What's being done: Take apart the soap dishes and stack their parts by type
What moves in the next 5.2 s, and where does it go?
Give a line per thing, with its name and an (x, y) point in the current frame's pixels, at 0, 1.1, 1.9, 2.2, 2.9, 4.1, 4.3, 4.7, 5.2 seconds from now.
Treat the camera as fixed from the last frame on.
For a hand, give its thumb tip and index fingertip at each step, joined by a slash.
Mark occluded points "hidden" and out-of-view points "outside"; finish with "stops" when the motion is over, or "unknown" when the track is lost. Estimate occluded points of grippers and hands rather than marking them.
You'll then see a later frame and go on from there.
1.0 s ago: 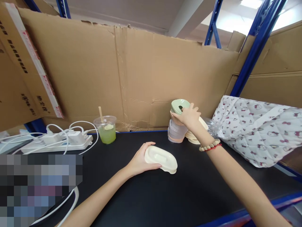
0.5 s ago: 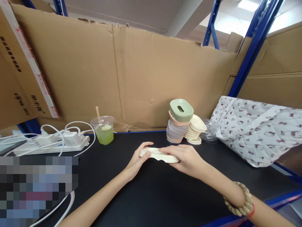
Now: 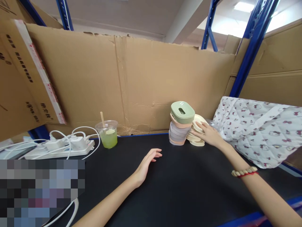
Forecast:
green soap dish base: (182, 111) (182, 111) (182, 111) (182, 111) (182, 111) (182, 111) (182, 111) (181, 111) (154, 158)
cream soap dish drain insert: (199, 124) (224, 145) (202, 122) (204, 125) (198, 120) (210, 159) (206, 152) (208, 155) (208, 155)
cream soap dish drain insert: hidden hidden hidden hidden hidden (209, 164) (204, 157) (211, 158) (211, 158)
left hand: (155, 152)/(160, 152) (145, 208)/(151, 198) (147, 213)/(155, 209) (147, 217)/(156, 212) (149, 216)/(157, 206) unknown
right hand: (191, 130)/(194, 123) (215, 146)/(218, 143) (203, 119)/(200, 117) (205, 136)/(202, 127) (191, 124)/(197, 115) (215, 169)/(207, 160) (206, 164)/(201, 154) (176, 121)/(180, 110) (175, 189)/(166, 159)

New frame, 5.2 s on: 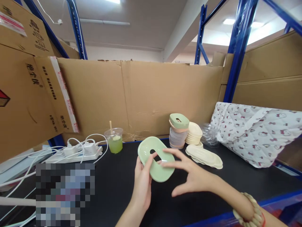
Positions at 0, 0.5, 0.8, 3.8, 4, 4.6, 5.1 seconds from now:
green soap dish base: (156, 159) (137, 146) (146, 153) (150, 159) (146, 158) (150, 167) (142, 163)
cream soap dish drain insert: (199, 153) (201, 152) (159, 145) (143, 156) hidden hidden hidden
clear soap dish lid with sticker: hidden hidden hidden (180, 115) (143, 150) (149, 163) (142, 158)
left hand: (152, 155)/(148, 149) (130, 146)/(135, 144) (136, 147)/(142, 145) (138, 151)/(147, 150) (134, 148)/(144, 147) (146, 156)/(147, 154) (139, 151)/(130, 150)
right hand: (172, 182)/(164, 158) (204, 146)/(203, 147) (163, 140)/(161, 132) (174, 126)/(178, 118) (146, 156)/(148, 147) (148, 160)/(149, 150) (145, 163)/(149, 154)

